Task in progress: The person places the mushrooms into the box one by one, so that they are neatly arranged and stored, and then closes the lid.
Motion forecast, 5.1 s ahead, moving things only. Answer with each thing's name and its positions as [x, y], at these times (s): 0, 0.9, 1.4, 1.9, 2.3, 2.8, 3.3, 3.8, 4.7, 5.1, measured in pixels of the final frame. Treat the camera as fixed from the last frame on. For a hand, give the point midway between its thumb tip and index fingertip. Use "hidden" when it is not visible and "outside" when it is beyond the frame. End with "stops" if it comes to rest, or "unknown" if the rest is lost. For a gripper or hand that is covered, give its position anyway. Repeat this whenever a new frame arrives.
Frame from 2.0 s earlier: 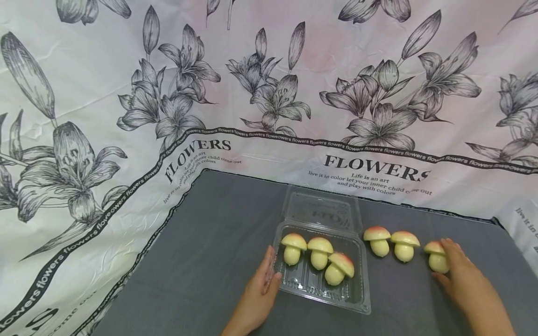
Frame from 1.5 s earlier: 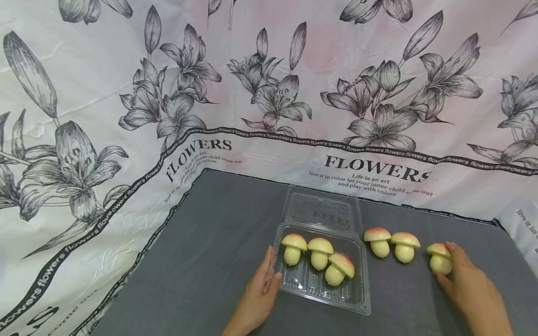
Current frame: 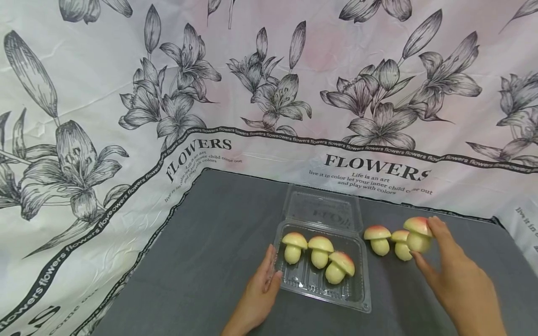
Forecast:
red-capped yellow toy mushroom: [419, 233] [375, 238] [353, 242] [328, 248] [311, 257] [300, 259] [295, 264] [293, 266] [289, 274] [289, 273]
right hand: [424, 237] [384, 242] [361, 246] [337, 251] [316, 259] [307, 262] [302, 266] [301, 268] stops

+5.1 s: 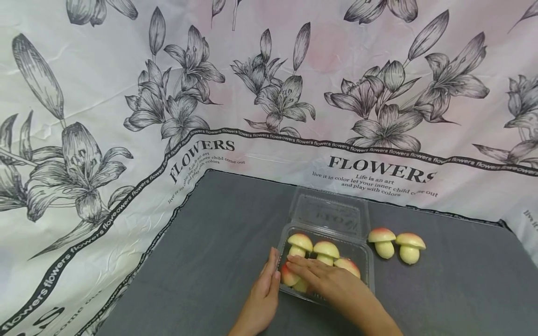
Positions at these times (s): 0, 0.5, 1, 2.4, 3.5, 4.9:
right hand: [305, 274] [312, 271] [338, 247] [408, 240] [413, 245] [415, 237]

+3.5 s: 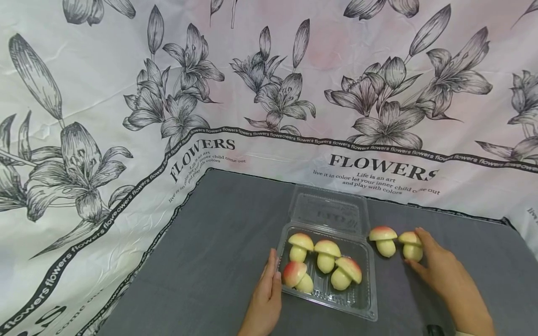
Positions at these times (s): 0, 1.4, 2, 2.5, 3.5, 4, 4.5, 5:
red-capped yellow toy mushroom: [411, 245] [412, 236] [399, 235] [374, 239] [333, 265] [325, 273] [322, 275] [322, 278]
right hand: [414, 243] [416, 235] [404, 237] [381, 243] [341, 269] [333, 276] stops

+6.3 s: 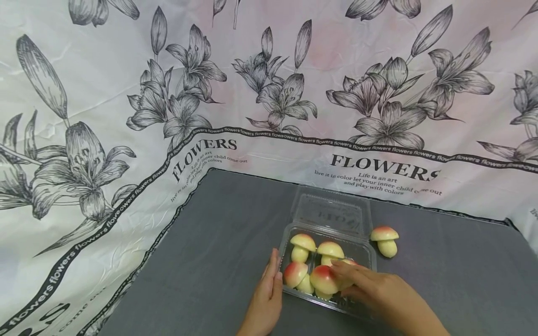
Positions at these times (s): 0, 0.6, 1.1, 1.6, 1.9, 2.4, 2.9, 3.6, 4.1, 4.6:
red-capped yellow toy mushroom: [385, 241] [385, 241] [385, 241] [385, 241] [385, 241] [385, 240] [386, 242] [390, 239] [380, 249] [360, 272]
right hand: [340, 279] [370, 257] [385, 244] [388, 239] [386, 240] [390, 239] [391, 242] [398, 241] [389, 254] [368, 274]

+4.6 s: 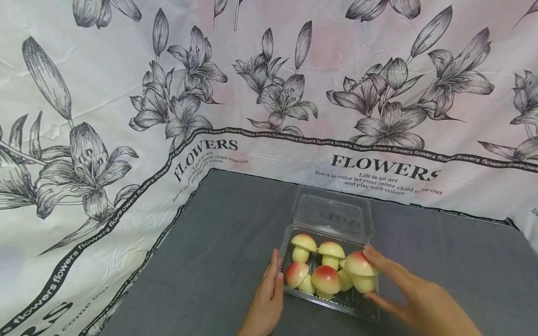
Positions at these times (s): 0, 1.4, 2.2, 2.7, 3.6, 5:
red-capped yellow toy mushroom: [361, 271] [355, 287] stops
left hand: [285, 258] [285, 258] [285, 258] [285, 258] [278, 251] [295, 200]
right hand: [369, 274] [361, 295] [359, 297] [358, 297] [373, 274] [374, 223]

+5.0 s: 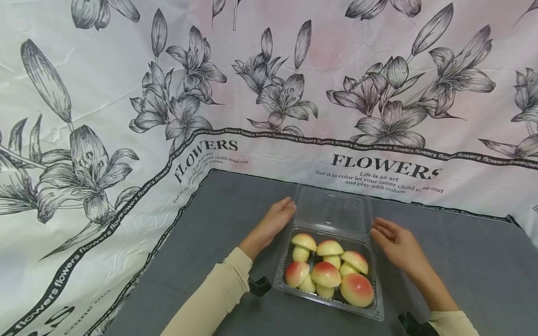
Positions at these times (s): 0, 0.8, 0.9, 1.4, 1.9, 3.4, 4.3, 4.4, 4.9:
clear plastic box with hinged lid: [331, 248] [334, 238] [334, 238] [334, 239] [334, 241] [333, 259] [331, 266] stops
left hand: [296, 200] [297, 186] [297, 185] [298, 180] [297, 182] [288, 231] [285, 259] [286, 261] [284, 265]
right hand: [376, 222] [387, 211] [388, 210] [396, 209] [404, 211] [403, 259] [387, 288] [386, 289] [382, 302]

